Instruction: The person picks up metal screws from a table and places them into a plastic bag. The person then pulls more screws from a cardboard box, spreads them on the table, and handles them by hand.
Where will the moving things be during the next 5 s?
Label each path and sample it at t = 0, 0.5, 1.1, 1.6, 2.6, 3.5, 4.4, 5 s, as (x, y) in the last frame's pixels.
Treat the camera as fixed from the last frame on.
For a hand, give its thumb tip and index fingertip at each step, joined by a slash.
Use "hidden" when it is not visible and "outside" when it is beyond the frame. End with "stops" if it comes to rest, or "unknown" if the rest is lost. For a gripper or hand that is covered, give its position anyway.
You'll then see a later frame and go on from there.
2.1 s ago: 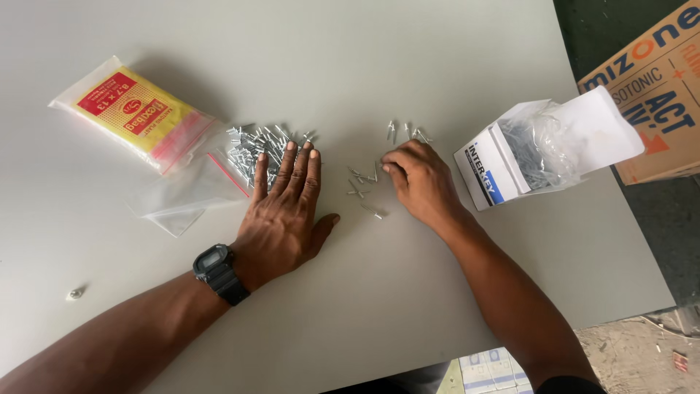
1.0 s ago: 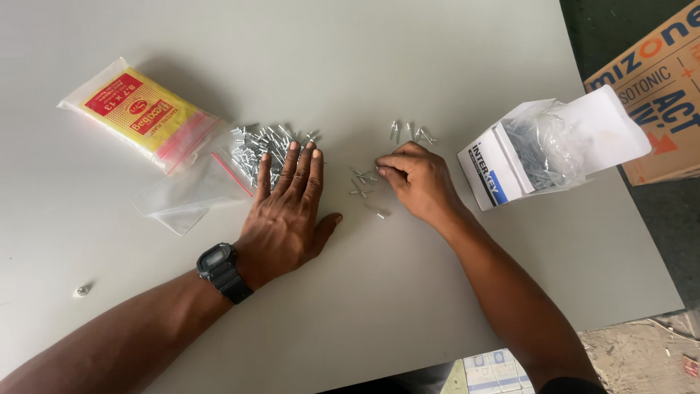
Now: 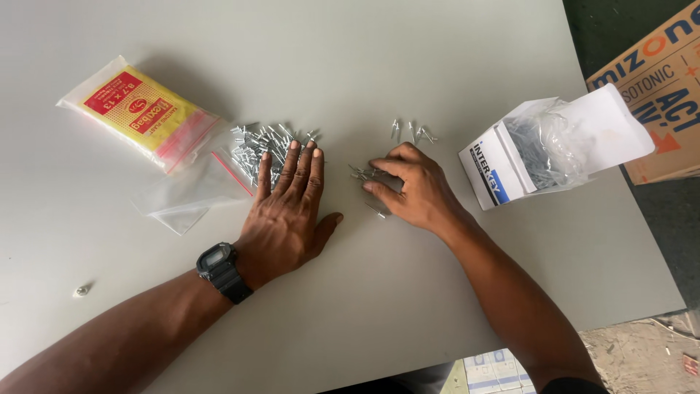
small bunch of metal screws: (364, 177) (353, 178) (337, 180) (337, 180) hidden hidden hidden hidden
few loose metal screws: (421, 132) (421, 132) (421, 132) (421, 132) (421, 132) (420, 136) (407, 175) (413, 175)
left hand: (338, 222)/(319, 155) (339, 221)/(319, 154) (342, 219)/(323, 153) (332, 215)/(300, 140) (306, 180)/(265, 125) (336, 201)/(325, 146) (333, 198)/(323, 147) (320, 198)/(314, 148)
right hand: (370, 189)/(371, 165) (361, 186)/(350, 187) (400, 151)/(383, 146) (368, 185)/(357, 184) (308, 193)/(314, 135) (432, 144)/(415, 120) (427, 189)/(407, 160) (568, 135)/(549, 137)

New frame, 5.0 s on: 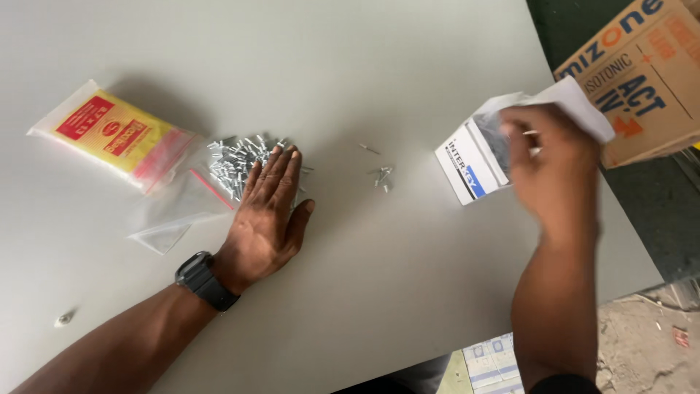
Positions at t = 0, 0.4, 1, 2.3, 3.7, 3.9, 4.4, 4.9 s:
handful of metal screws: hidden hidden hidden hidden (544, 125) (558, 113) (443, 133) (385, 161)
left hand: (298, 207)/(287, 159) (294, 211)/(282, 159) (303, 213)/(289, 158) (336, 252)/(352, 216) (337, 248)/(349, 215) (335, 250)/(347, 217) stops
right hand: (531, 127)/(514, 130) (491, 157)/(496, 156) (508, 149)/(497, 150) (513, 148)/(494, 144) (554, 122)/(556, 109) (577, 115)/(584, 98) (423, 158)/(429, 165) (396, 167)/(389, 160)

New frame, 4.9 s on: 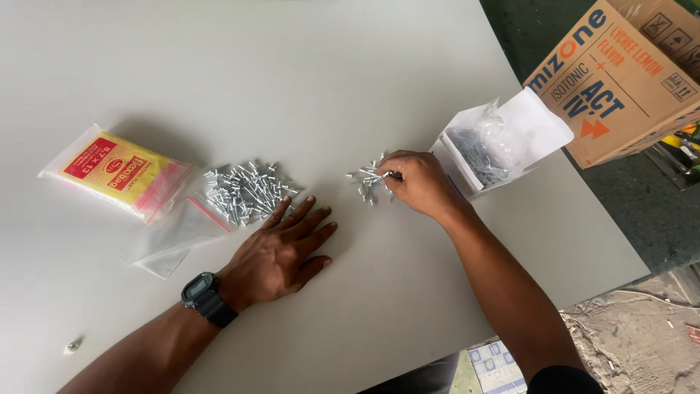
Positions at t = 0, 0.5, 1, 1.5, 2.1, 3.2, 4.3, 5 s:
handful of metal screws: (373, 176) (363, 180) (389, 169) (381, 173) stops
left hand: (329, 259)/(336, 231) (326, 259)/(332, 224) (326, 258)/(329, 220) (323, 251)/(323, 211) (321, 251)/(321, 217) (315, 241)/(305, 206) stops
right hand: (384, 182)/(377, 175) (340, 213)/(334, 174) (357, 202)/(353, 161) (380, 181)/(366, 178) (385, 171)/(383, 163) (378, 187)/(377, 177) (377, 174)/(374, 167) (373, 192)/(371, 186)

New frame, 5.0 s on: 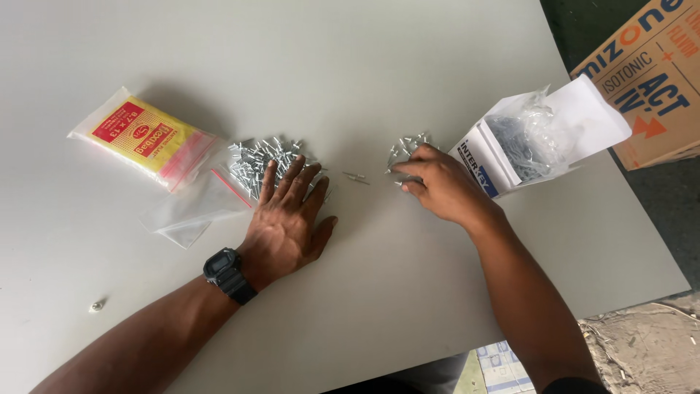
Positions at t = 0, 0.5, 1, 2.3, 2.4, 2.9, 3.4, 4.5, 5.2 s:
left hand: (334, 220)/(327, 183) (335, 221)/(326, 184) (331, 221)/(324, 183) (335, 224)/(328, 185) (336, 223)/(327, 185) (335, 222)/(327, 182) (350, 226)/(343, 190) (333, 232)/(329, 217) (338, 239)/(325, 219)
right hand: (401, 178)/(399, 172) (375, 164)/(371, 161) (387, 165)/(384, 165) (407, 166)/(408, 163) (409, 157)/(408, 154) (395, 171)/(396, 163) (364, 207)/(366, 169) (391, 133)/(389, 115) (394, 142)/(390, 142)

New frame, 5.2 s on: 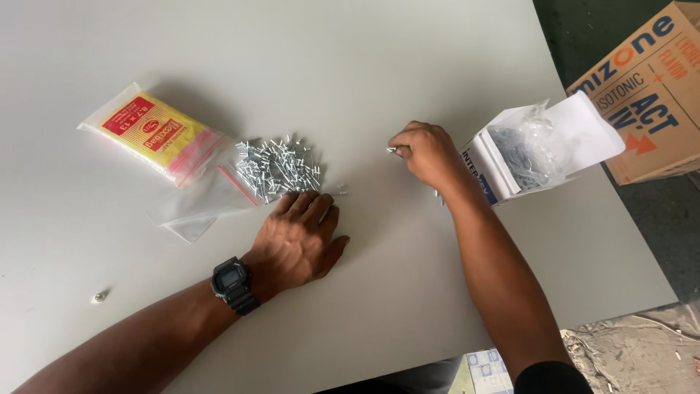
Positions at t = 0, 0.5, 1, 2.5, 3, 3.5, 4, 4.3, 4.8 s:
right hand: (397, 148)/(393, 148) (395, 152)/(387, 143) (396, 144)/(393, 132) (409, 146)/(401, 128) (398, 159)/(392, 142) (424, 146)/(418, 136) (412, 140)/(408, 134) (402, 158)/(393, 150) (390, 171)/(383, 153)

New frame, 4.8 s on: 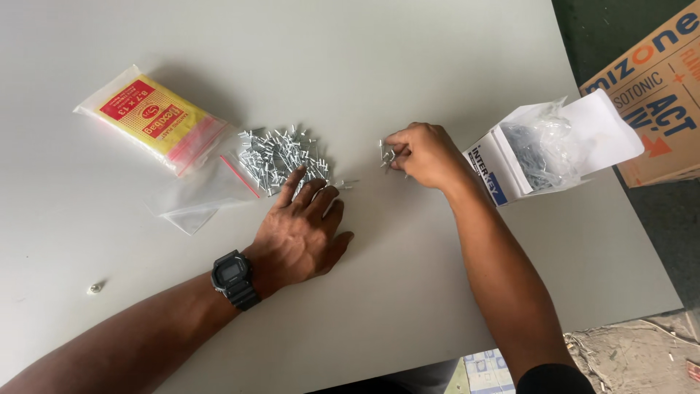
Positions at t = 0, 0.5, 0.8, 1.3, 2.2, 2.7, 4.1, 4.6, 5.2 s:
small cluster of metal screws: (388, 156) (351, 168) hidden hidden hidden hidden hidden hidden hidden
right hand: (397, 166)/(390, 147) (351, 176)/(349, 169) (383, 152)/(372, 137) (437, 156)/(431, 150) (437, 139)/(430, 133) (406, 159)/(396, 156) (431, 161)/(431, 165) (421, 148)/(426, 150) (390, 163)/(385, 118)

